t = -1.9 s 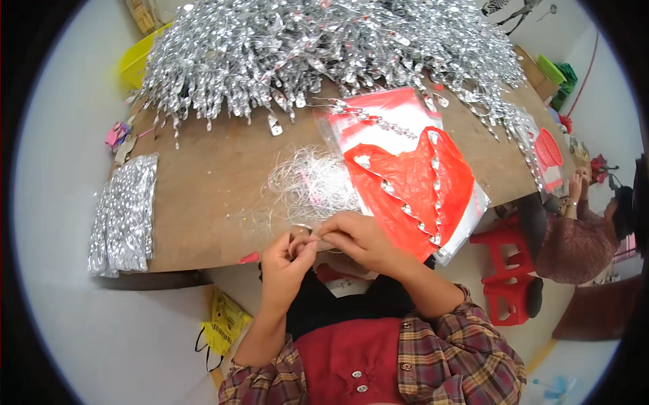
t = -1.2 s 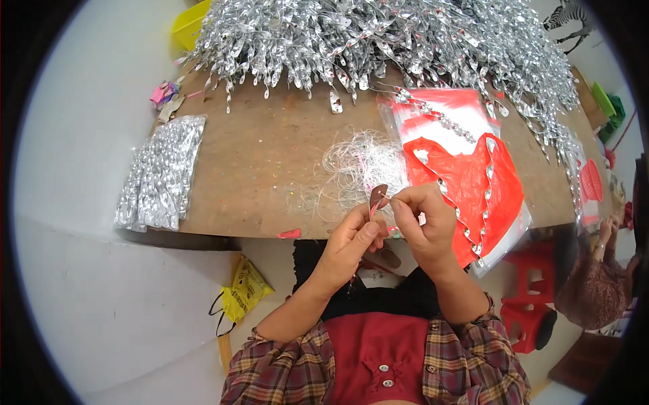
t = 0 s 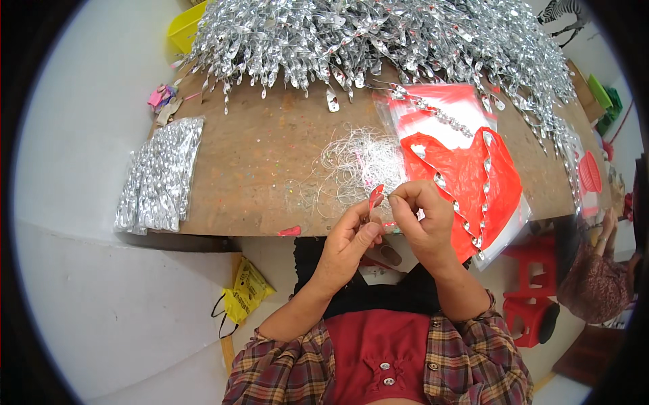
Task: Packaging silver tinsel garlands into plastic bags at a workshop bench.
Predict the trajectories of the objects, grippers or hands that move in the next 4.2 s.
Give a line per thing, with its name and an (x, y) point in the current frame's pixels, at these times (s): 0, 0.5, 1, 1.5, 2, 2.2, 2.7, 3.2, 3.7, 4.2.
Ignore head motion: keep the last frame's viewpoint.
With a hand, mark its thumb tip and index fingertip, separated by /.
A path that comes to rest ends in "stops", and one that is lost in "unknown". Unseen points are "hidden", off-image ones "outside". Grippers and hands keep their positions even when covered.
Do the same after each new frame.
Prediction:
twisted silver tinsel strip: (365, 233) (366, 233) (343, 240) (364, 233) (373, 230) (373, 229) (384, 226) (381, 235) (377, 243) (390, 240)
thin silver string: (385, 195) (386, 196) (360, 219) (395, 214) (391, 208) (391, 207) (393, 209) (394, 223) (391, 227) (394, 216)
left hand: (375, 225)/(378, 206) (376, 225)/(378, 206) (352, 214)/(351, 215) (378, 222)/(379, 199) (380, 226)/(389, 201) (381, 227)/(387, 200) (387, 235)/(391, 215) (378, 231)/(383, 221) (381, 230)/(383, 226) (394, 214)/(389, 208)
right hand: (397, 200)/(399, 200) (396, 201)/(398, 199) (369, 227)/(366, 218) (405, 220)/(403, 216) (401, 218)/(404, 218) (401, 215)/(404, 216) (401, 208)/(402, 209) (401, 224)/(399, 221) (397, 226)/(396, 222) (399, 221)/(391, 218)

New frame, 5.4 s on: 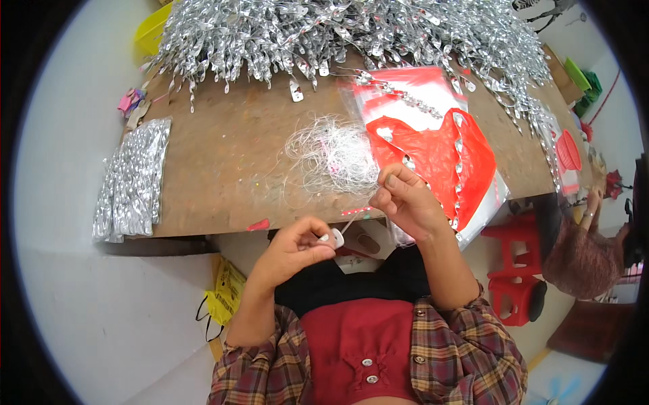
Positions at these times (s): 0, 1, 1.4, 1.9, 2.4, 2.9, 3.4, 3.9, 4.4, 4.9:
twisted silver tinsel strip: (327, 241) (324, 230) (310, 242) (293, 257) (289, 261) (292, 262) (294, 260) (338, 212) (336, 237) hidden
thin silver string: (357, 213) (359, 201) (353, 205) (347, 201) (348, 203) (357, 202) (359, 201) stops
left hand: (328, 248)/(326, 232) (344, 213)/(349, 215) (348, 212)/(351, 209) (342, 207)/(348, 199) (344, 207)/(348, 203) (353, 210)/(354, 208) (359, 211)/(359, 208) (350, 202)/(350, 202) (341, 200)/(345, 199) (355, 202)/(356, 202)
right hand: (391, 175)/(383, 179) (381, 190)/(377, 179) (362, 209)/(359, 200) (362, 204)/(358, 203) (363, 204)/(358, 200) (368, 201)/(364, 197) (372, 202)/(372, 193) (361, 199)/(364, 193) (359, 205)/(357, 197) (369, 204)/(364, 195)

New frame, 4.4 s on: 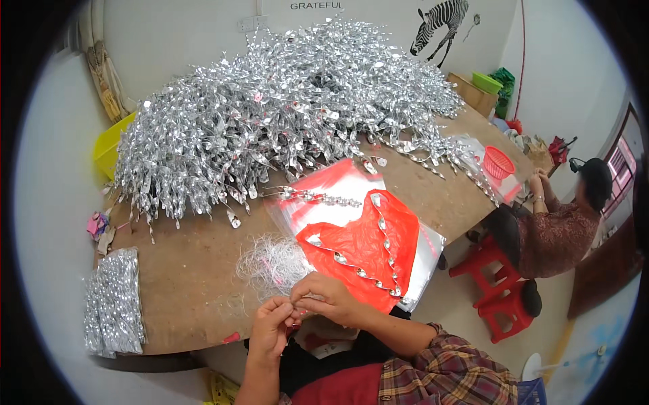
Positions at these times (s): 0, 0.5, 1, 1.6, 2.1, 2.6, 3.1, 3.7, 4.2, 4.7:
twisted silver tinsel strip: (287, 334) hidden hidden (299, 338) (308, 352) (291, 334) (189, 288) (193, 324) stops
twisted silver tinsel strip: hidden hidden hidden hidden hidden hidden hidden hidden (306, 280) (305, 325)
thin silver string: (294, 306) (301, 302) (300, 300) (315, 293) (317, 300) (296, 310) (187, 264) (186, 268) stops
left hand: (286, 304)/(290, 303) (294, 304)/(295, 304) (297, 303)/(298, 301) (310, 304)/(313, 297) (309, 326)/(315, 308) (292, 330)/(291, 320) (190, 284)/(180, 276) (232, 173)/(217, 160) (263, 314)/(267, 308) (310, 332)/(309, 316)
right hand: (299, 305)/(296, 300) (307, 302)/(301, 297) (309, 300)/(304, 296) (322, 291)/(318, 286) (326, 280)/(319, 281) (392, 262)/(386, 257) (392, 277)/(388, 274) (381, 290)/(377, 288) (367, 263)/(355, 252) (314, 320)/(307, 317)

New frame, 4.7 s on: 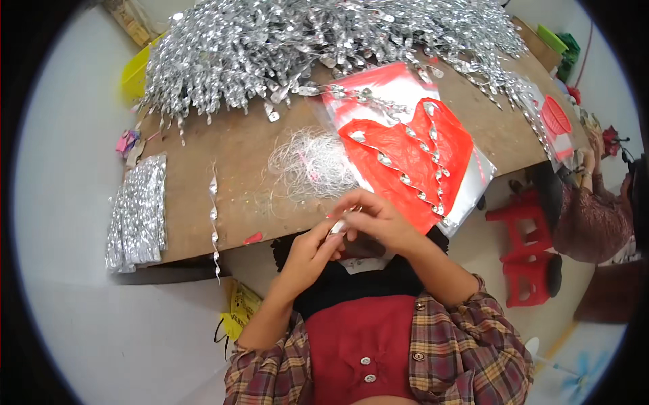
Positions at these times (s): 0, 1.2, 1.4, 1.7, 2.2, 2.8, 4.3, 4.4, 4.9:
twisted silver tinsel strip: (337, 229) (294, 235) (316, 223) (319, 205) (338, 202) (340, 195) (343, 211) stops
thin silver string: hidden (313, 199) (338, 202) (357, 183) (364, 188) (351, 190) (366, 195) (365, 195) (367, 181)
left hand: (340, 238)/(343, 220) (310, 216)/(310, 206) (334, 207)/(337, 206) (343, 197)/(345, 190) (363, 198)/(362, 194) (350, 196)/(348, 194) (357, 213)/(349, 189) stops
right hand: (348, 223)/(341, 219) (321, 196)/(318, 199) (344, 196)/(341, 194) (376, 173)/(371, 178) (372, 181)/(369, 182) (364, 195)/(355, 186) (378, 182)/(370, 155) (378, 182)/(370, 154) (381, 173)/(374, 149)

